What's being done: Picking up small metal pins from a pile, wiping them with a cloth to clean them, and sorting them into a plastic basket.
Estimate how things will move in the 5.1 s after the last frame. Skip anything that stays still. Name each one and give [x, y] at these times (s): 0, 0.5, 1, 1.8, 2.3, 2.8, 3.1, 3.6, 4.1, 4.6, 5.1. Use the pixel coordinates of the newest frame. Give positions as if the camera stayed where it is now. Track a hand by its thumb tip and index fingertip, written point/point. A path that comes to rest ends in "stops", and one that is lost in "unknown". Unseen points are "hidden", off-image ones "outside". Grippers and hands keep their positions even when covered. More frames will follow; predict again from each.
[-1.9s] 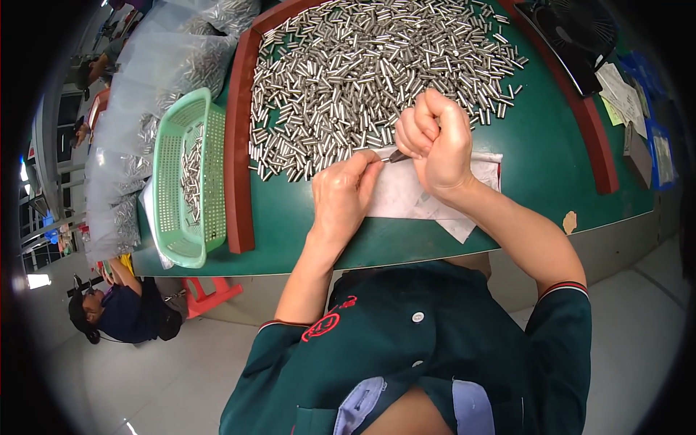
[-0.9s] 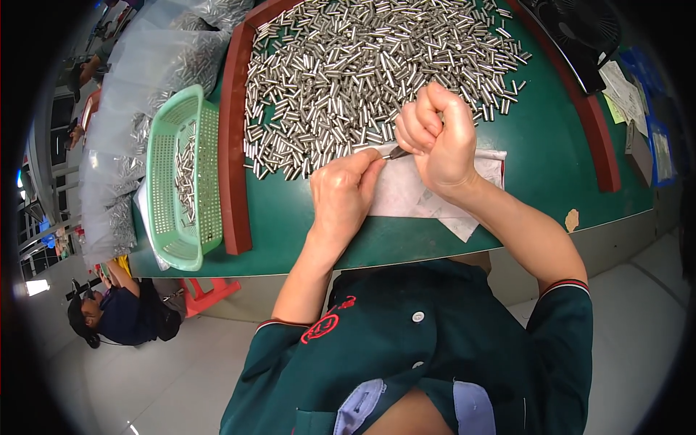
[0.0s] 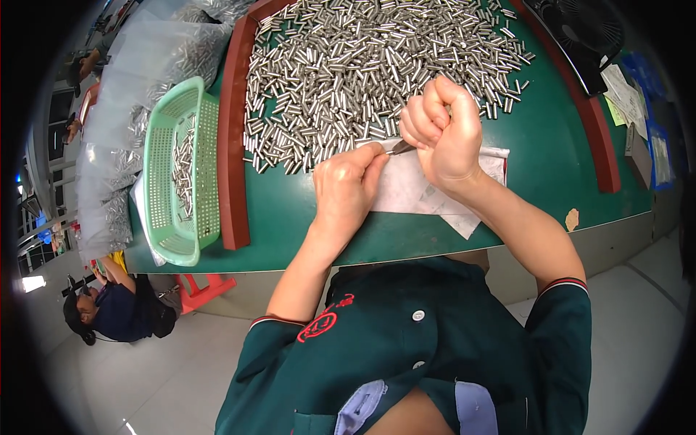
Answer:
metal scraper blade tool: [402, 147] [401, 147] [395, 151] [399, 152] [397, 157] [472, 246] [491, 210] [496, 197] [493, 211] [496, 214] [491, 220]
small metal pin: [388, 152] [389, 153] [390, 153] [323, 169] [113, 163] hidden hidden hidden hidden hidden hidden
left hand: [381, 156]/[376, 151] [379, 157]/[375, 151] [382, 158]/[379, 153] [309, 169]/[326, 160] [117, 165]/[134, 152] [240, 259]/[215, 258] [258, 251]/[242, 247] [267, 240]/[257, 232] [271, 249]/[266, 238] stops
right hand: [435, 84]/[444, 122] [433, 82]/[441, 125] [422, 94]/[430, 141] [414, 92]/[428, 132] [417, 88]/[428, 131] [437, 229]/[461, 237] [476, 200]/[492, 207] [483, 190]/[495, 199] [484, 199]/[494, 210] [487, 201]/[496, 214] [485, 204]/[492, 217]

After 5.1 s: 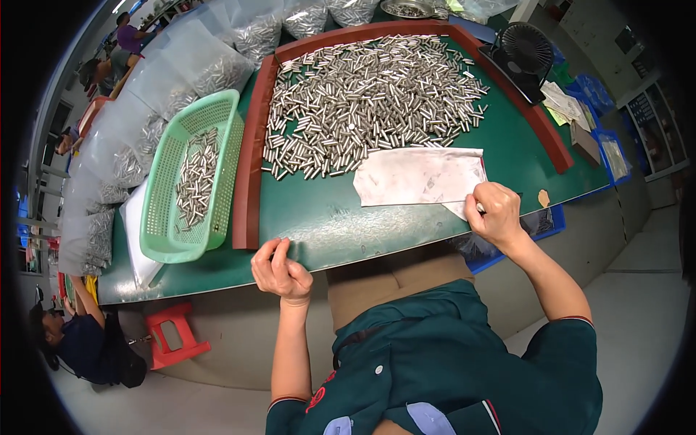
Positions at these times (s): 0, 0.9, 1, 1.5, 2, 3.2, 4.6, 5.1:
metal scraper blade tool: [480, 208] [513, 196] [526, 169] [454, 160] [432, 131] stops
small metal pin: hidden hidden hidden [347, 125] [368, 112] [356, 114] [342, 114] [353, 113]
left hand: [285, 259]/[282, 240] [314, 189]/[311, 180] [326, 154]/[326, 146] [349, 127]/[346, 122] [364, 119]/[365, 112] [346, 110]/[363, 111] [337, 113]/[334, 116] [346, 116]/[350, 108]
right hand: [472, 197]/[480, 205] [490, 177]/[503, 190] [494, 144]/[503, 158] [422, 147]/[444, 150] [418, 183]/[441, 180] [413, 182]/[440, 180] [409, 186]/[437, 183] unknown

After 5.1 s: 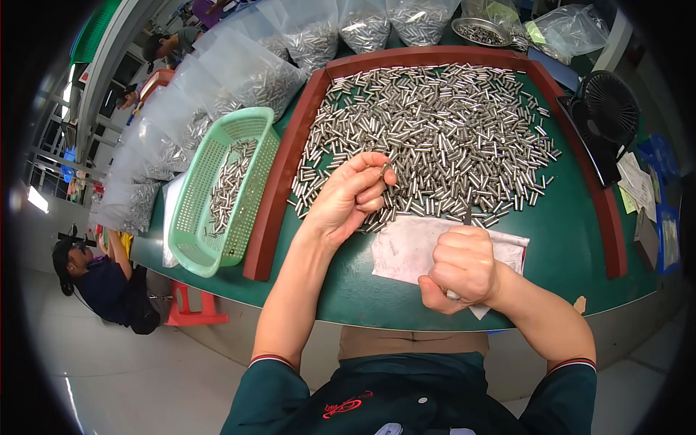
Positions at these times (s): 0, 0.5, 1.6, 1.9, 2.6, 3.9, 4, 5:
metal scraper blade tool: [467, 220] [467, 220] hidden hidden hidden hidden hidden [440, 238]
small metal pin: [386, 167] [379, 173] [409, 196] hidden hidden hidden hidden hidden
small metal pin: hidden hidden hidden hidden [378, 162] hidden hidden [422, 241]
left hand: [377, 171]/[384, 161] [375, 170]/[382, 165] [406, 190]/[413, 194] [362, 157]/[361, 172] [373, 158]/[372, 160] [409, 202]/[409, 207] [418, 215]/[413, 216] [412, 243]/[405, 241]

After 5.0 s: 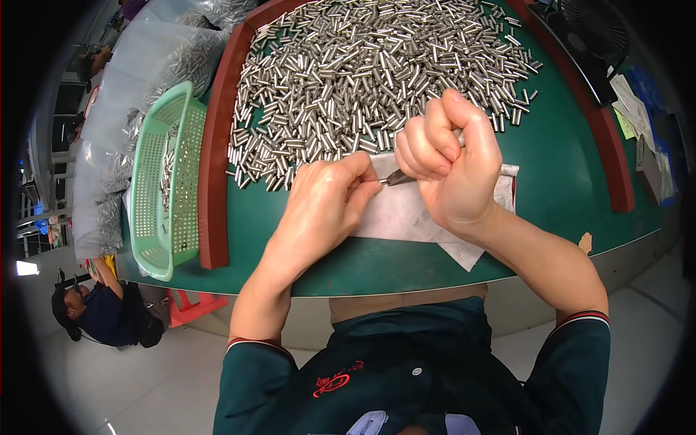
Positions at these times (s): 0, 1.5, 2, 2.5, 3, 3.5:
small metal pin: [383, 182] [357, 152] hidden hidden hidden hidden
small metal pin: hidden hidden hidden [329, 89] [316, 85] [311, 79]
left hand: [371, 186]/[361, 185] [348, 152]/[351, 153] [275, 96]/[300, 111] [326, 97]/[317, 93] [313, 92]/[308, 83] [305, 86]/[299, 82]
right hand: [447, 93]/[454, 152] [439, 111]/[449, 168] [437, 108]/[447, 166] [431, 110]/[443, 165] [431, 110]/[443, 165] unknown

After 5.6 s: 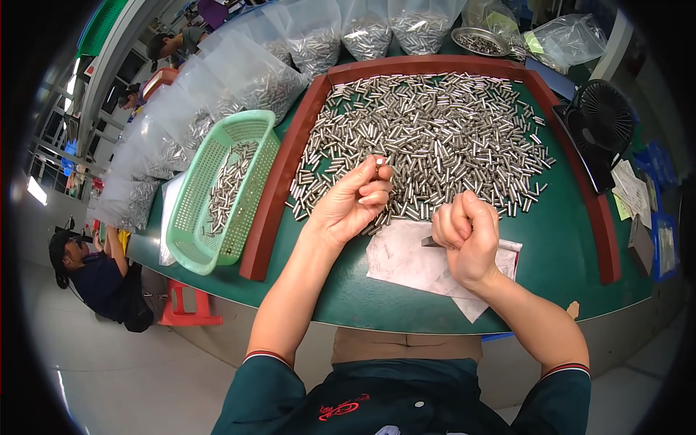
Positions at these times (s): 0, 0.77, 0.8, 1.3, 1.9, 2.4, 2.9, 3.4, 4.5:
metal scraper blade tool: hidden [433, 241] [433, 241] [432, 241] [431, 241] [430, 244] [467, 227] [453, 246] [453, 253]
small metal pin: hidden hidden hidden [388, 139] [388, 142] [397, 157] [436, 248] [433, 248] [431, 246]
left hand: [363, 158]/[376, 161] [394, 148]/[379, 147] [397, 148]/[380, 147] [395, 145]/[382, 139] [374, 143]/[384, 142] [385, 154]/[396, 161] [430, 251]/[427, 245] [425, 252]/[419, 248] [425, 249]/[420, 247]

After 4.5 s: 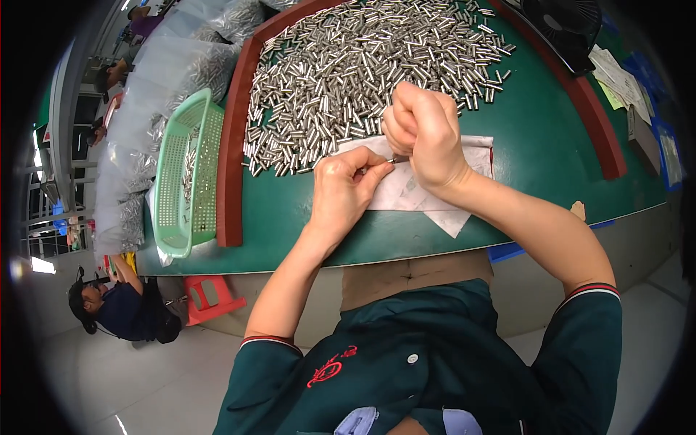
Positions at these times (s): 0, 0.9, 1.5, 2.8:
metal scraper blade tool: [399, 159] [395, 138] [391, 142] hidden
small metal pin: [389, 162] [352, 144] hidden hidden
left hand: [384, 167]/[378, 166] [342, 136]/[359, 137] [309, 94]/[303, 92] [303, 88]/[315, 88]
right hand: [402, 91]/[419, 129] [425, 73]/[442, 124] [428, 84]/[444, 134] unknown

